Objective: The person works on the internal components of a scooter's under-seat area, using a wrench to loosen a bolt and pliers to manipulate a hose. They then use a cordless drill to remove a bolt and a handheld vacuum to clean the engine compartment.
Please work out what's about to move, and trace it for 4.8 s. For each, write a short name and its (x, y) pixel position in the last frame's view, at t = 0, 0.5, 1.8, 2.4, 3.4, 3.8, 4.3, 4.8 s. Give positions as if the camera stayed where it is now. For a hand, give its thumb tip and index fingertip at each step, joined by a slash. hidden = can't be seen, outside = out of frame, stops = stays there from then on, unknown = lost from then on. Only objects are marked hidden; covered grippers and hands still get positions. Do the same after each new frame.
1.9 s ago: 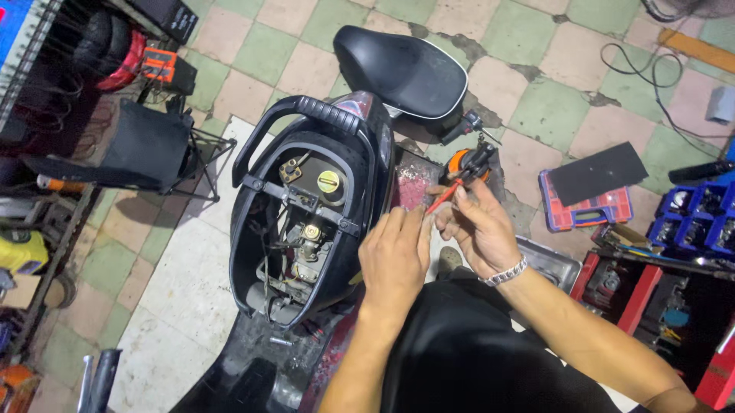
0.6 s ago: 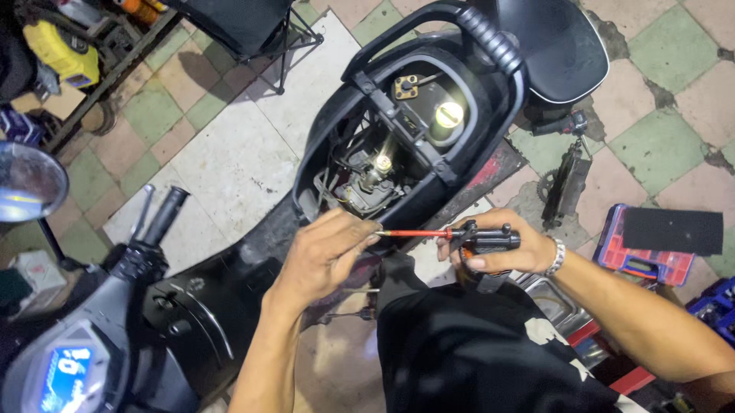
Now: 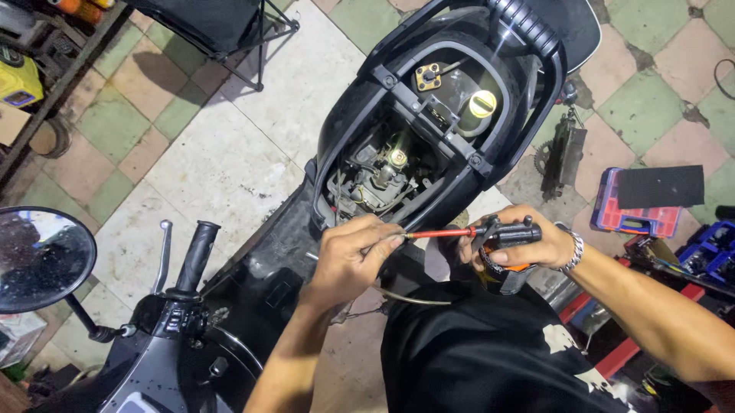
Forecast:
orange pump oil can with red spout and clear tube: (503, 243) (521, 237) (428, 282) (425, 276) (412, 279) (413, 283) (414, 280) (433, 308)
left hand: (396, 239)/(398, 231) (423, 235)/(422, 226) (353, 199)/(348, 200) (365, 190)/(362, 183) (367, 185)/(367, 184) (359, 182)/(361, 182) (359, 181)/(361, 182) (372, 244)/(374, 241)
right hand: (497, 260)/(470, 248) (516, 253)/(489, 244) (421, 290)/(413, 270) (415, 283)/(413, 265) (401, 287)/(399, 269) (402, 291)/(397, 273) (404, 290)/(399, 271) (430, 318)/(417, 308)

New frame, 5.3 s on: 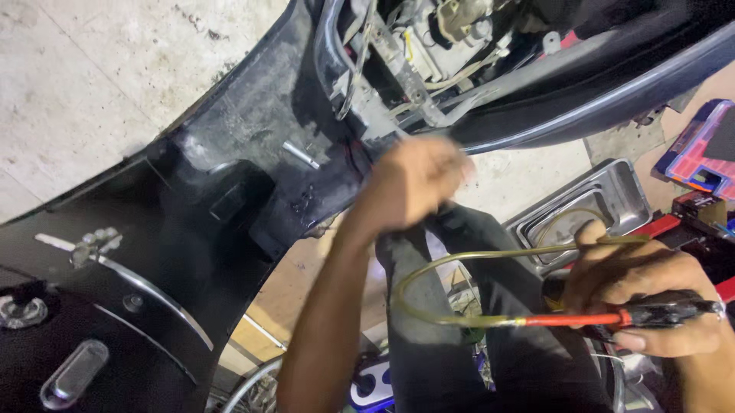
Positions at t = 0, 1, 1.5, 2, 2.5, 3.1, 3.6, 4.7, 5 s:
orange pump oil can with red spout and clear tube: (649, 314) (701, 247) (677, 253) (679, 256) (710, 237) (631, 246) (305, 180) (249, 128) (249, 128)
left hand: (465, 173)/(466, 168) (415, 28)/(415, 35) (414, 22)/(416, 25) (414, 29)/(414, 29) (413, 32)/(405, 30) (378, 103)/(379, 95) (290, 193)/(293, 184) (305, 181)/(308, 171) (371, 218)/(368, 218)
right hand: (634, 355)/(598, 320) (636, 316)/(612, 274) (627, 316)/(606, 279) (637, 319)/(612, 289) (647, 303)/(626, 254) (582, 292)/(571, 254) (301, 192)/(293, 165) (328, 185)/(336, 181) (380, 205)/(385, 215)

